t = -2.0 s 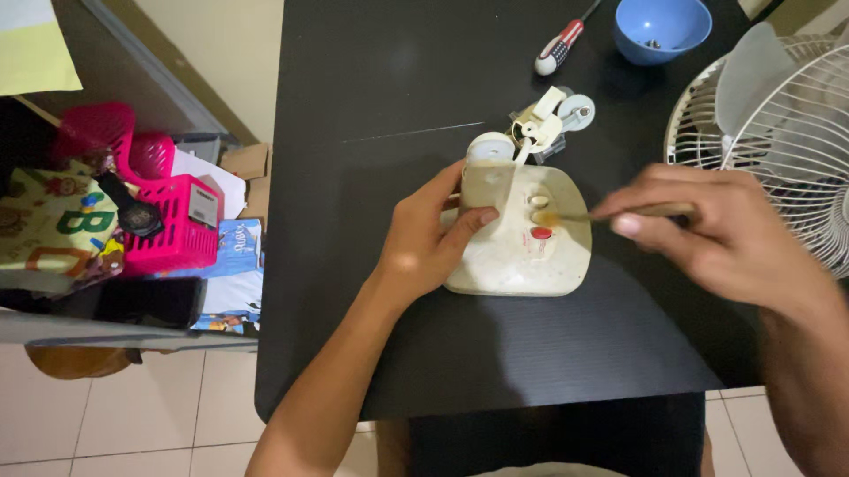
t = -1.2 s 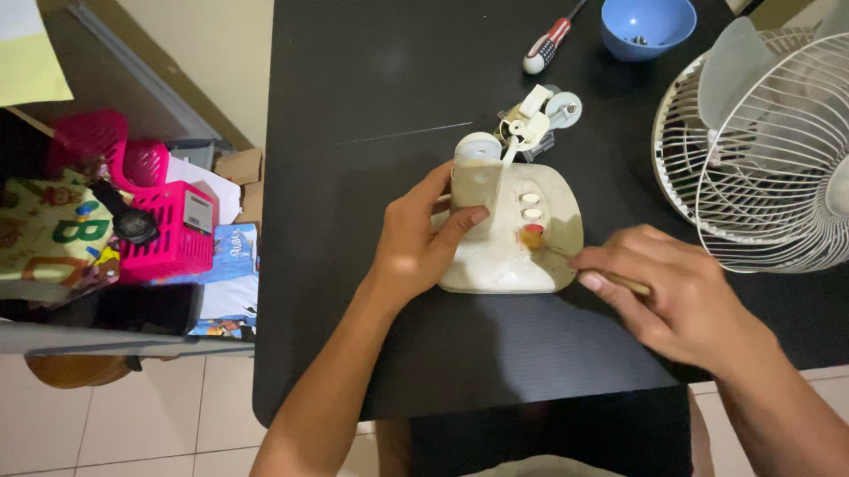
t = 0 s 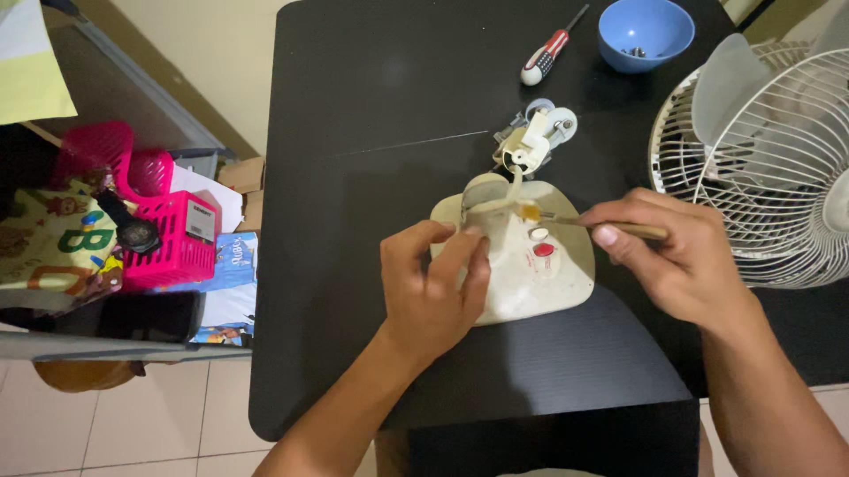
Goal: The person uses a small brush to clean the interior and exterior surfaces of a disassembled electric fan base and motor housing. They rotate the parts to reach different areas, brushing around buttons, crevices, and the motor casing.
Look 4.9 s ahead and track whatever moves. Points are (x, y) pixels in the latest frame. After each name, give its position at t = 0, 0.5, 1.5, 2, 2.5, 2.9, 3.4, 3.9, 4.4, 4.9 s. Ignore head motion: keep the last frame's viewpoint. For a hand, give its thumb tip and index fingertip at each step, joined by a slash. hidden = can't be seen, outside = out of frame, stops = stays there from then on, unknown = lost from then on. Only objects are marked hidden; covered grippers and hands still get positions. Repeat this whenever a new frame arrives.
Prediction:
small wooden-handled brush: (593, 223) (604, 229) (603, 217) (585, 190) (636, 238) (649, 277) (599, 338) (594, 299) (553, 265) (496, 303)
cream fan base with neck and buttons: (512, 254) (514, 241) (507, 239) (507, 239) (514, 245) (507, 255) (508, 253) (495, 253) stops
left hand: (481, 246)/(473, 231) (554, 306)/(547, 261) (551, 310)/(541, 259) (549, 310)/(537, 260) (550, 318)/(545, 260) (485, 333)/(484, 289) (476, 329)/(473, 289) (479, 338)/(464, 287) (479, 337)/(464, 286) (467, 326)/(429, 278)
right hand: (601, 233)/(591, 221) (616, 229)/(605, 224) (602, 232)/(589, 210) (585, 186)/(580, 186) (648, 262)/(640, 244) (665, 298)/(652, 285) (608, 325)/(603, 315) (594, 298)/(589, 289) (541, 286)/(543, 275) (495, 317)/(492, 300)

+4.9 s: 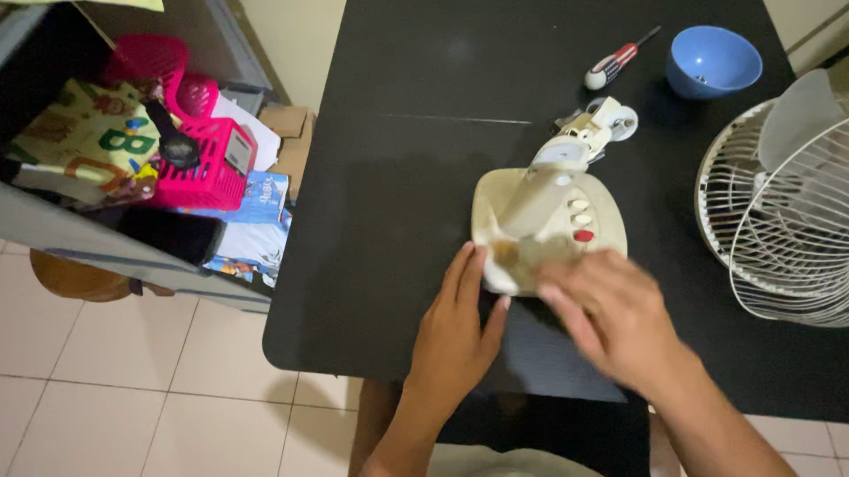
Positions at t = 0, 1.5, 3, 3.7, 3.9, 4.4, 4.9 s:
small wooden-handled brush: (547, 278) (602, 347) (697, 340) (735, 292) (671, 303) (555, 307) (523, 286)
cream fan base with neck and buttons: (547, 231) (554, 236) (601, 228) (618, 249) (617, 255) (607, 242) (592, 228)
left hand: (504, 301)/(477, 249) (495, 293)/(495, 255) (564, 172)/(543, 163) (581, 221)/(571, 187) (588, 235)/(571, 204) (570, 226)/(560, 209) (540, 190)/(539, 204)
right hand: (544, 291)/(544, 275) (597, 356)/(597, 344) (697, 346)/(682, 337) (711, 298)/(710, 289) (658, 298)/(654, 284) (545, 320)/(543, 298) (506, 299)/(509, 282)

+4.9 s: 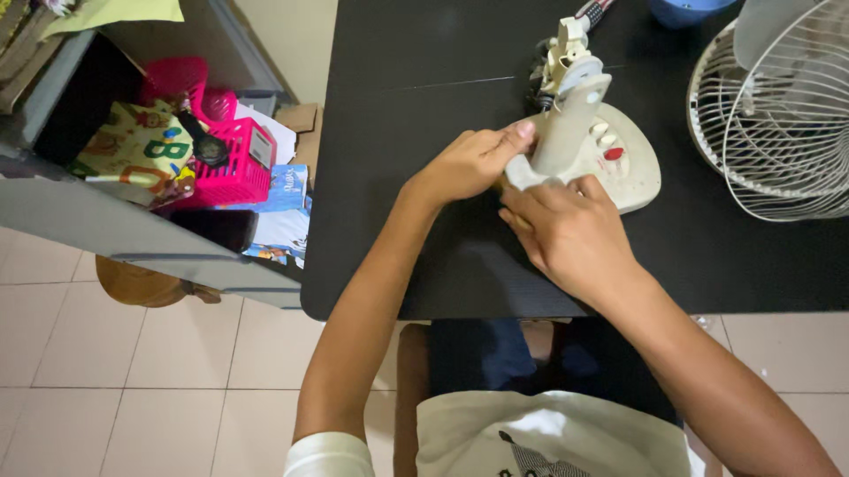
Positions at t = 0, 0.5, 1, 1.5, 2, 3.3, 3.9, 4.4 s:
small wooden-handled brush: (520, 212) (536, 224) (570, 261) (589, 274) (631, 274) (655, 130) (699, 157) (629, 113)
left hand: (529, 126)/(534, 148) (531, 135)/(526, 131) (534, 139)/(526, 131) (532, 141)/(531, 137) (530, 144)/(527, 142) (536, 158)/(542, 152) (534, 159)/(541, 152) (523, 163)/(528, 148)
right hand: (506, 226)/(506, 210) (532, 248)/(526, 222) (579, 280)/(580, 268) (588, 278)/(587, 267) (624, 278)/(621, 265) (651, 131)/(654, 129) (687, 134)/(688, 140) (618, 116)/(616, 117)

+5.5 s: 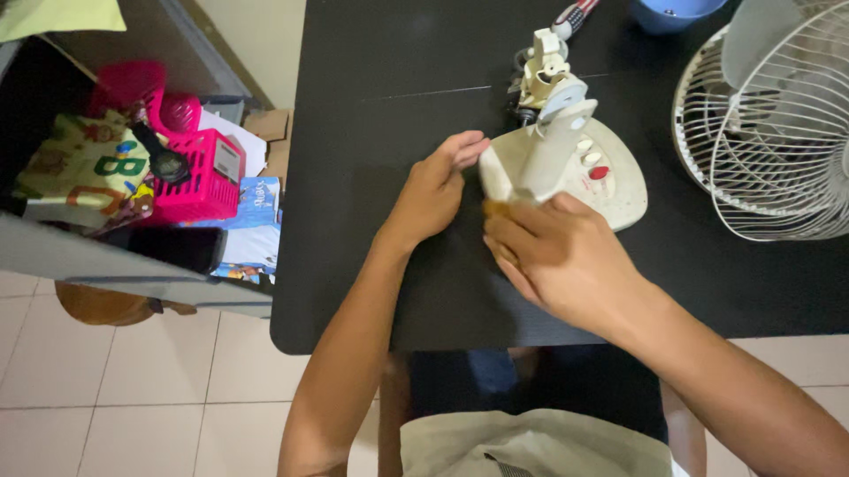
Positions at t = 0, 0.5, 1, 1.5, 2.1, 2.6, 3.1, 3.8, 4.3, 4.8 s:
small wooden-handled brush: (511, 233) (489, 247) (507, 262) (558, 291) (654, 283) (629, 292) (685, 233) (661, 167) (632, 162) (674, 233)
cream fan base with neck and buttons: (565, 178) (578, 182) (582, 182) (591, 176) (601, 176) (600, 179) (592, 184) (587, 184) (581, 188) (568, 194)
left hand: (452, 172)/(477, 132) (499, 185)/(509, 155) (523, 196)/(532, 163) (523, 194)/(531, 163) (562, 195)/(545, 131) (584, 184)/(563, 146) (572, 191)/(556, 157) (571, 189)/(555, 149) (565, 192)/(555, 156) (538, 192)/(531, 148)
right hand: (489, 239)/(486, 225) (477, 291)/(491, 268) (507, 312)/(505, 278) (561, 347)/(550, 298) (652, 296)/(648, 281) (648, 300)/(642, 289) (675, 243)/(672, 237) (674, 163)/(669, 156) (635, 158)/(636, 148) (688, 227)/(681, 219)

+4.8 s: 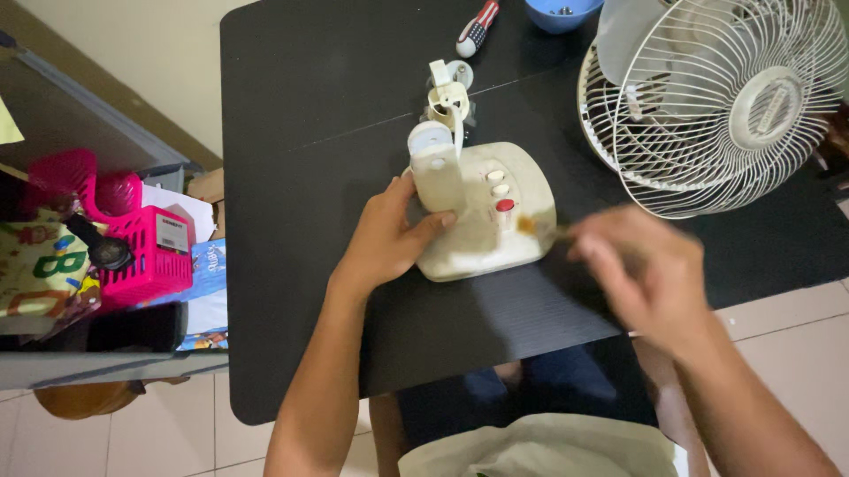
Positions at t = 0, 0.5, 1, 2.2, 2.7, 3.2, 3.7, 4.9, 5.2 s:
small wooden-handled brush: (573, 238) (623, 247) (590, 277) (541, 211) (554, 196) (534, 160) (461, 109) (476, 90) (495, 77)
cream fan base with neck and buttons: (482, 212) (498, 196) (492, 197) (450, 210) (431, 202) (422, 213) (415, 211) (428, 202) (438, 195)
fan motor with gear assembly: (450, 98) (450, 98) (450, 98) (450, 98) (450, 98) (450, 98) (446, 94) (447, 85) (443, 82)
left hand: (451, 216)/(439, 174) (469, 209)/(434, 169) (471, 206)/(442, 173) (422, 203)/(392, 164) (419, 172)/(375, 123) (420, 184)/(406, 158) (427, 164)/(407, 137) (428, 189)/(455, 154) (445, 181)/(459, 138)
right hand: (583, 231)/(578, 223) (620, 256)/(610, 250) (606, 267)/(599, 258) (540, 219)/(532, 208) (562, 199)/(553, 187) (552, 142)/(532, 147) (445, 112)/(434, 92) (464, 73)/(452, 61) (485, 78)/(468, 56)

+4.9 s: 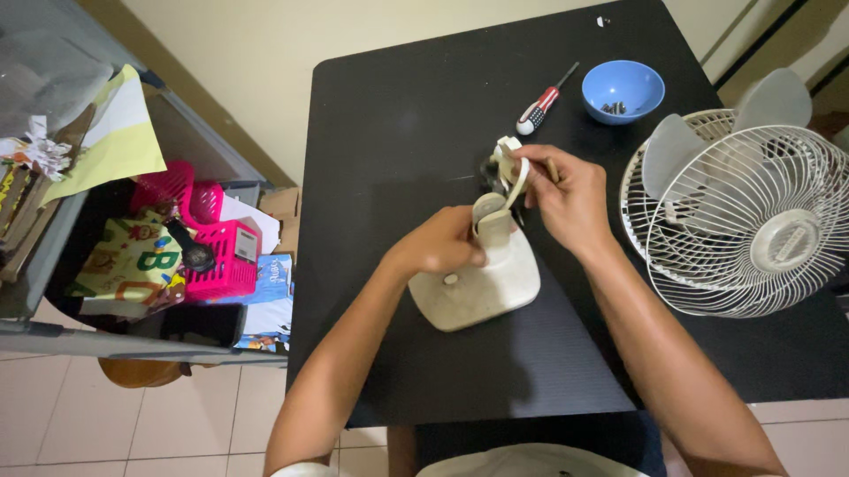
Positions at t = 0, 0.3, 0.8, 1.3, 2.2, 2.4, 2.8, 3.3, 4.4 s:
small wooden-handled brush: (533, 183) (553, 176) (602, 272) (553, 280) (576, 238) (579, 230) (556, 221) (543, 205) (574, 247)
cream fan base with neck and buttons: (475, 270) (485, 262) (494, 261) (489, 268) (491, 260) (496, 259) (493, 259) (489, 258) (458, 242)
left hand: (477, 261)/(505, 229) (493, 252)/(510, 211) (505, 241)/(505, 197) (508, 243)/(501, 204) (493, 240)/(496, 206) (498, 238)/(499, 204) (490, 242)/(484, 224) (491, 238)/(481, 222) (457, 201)/(459, 179)
right hand: (524, 167)/(514, 154) (543, 175)/(530, 153) (595, 283)/(603, 260) (557, 293)/(558, 282) (585, 241)/(573, 236) (578, 226)/(566, 221) (545, 219)/(545, 210) (537, 210)/(534, 204) (581, 254)/(569, 244)

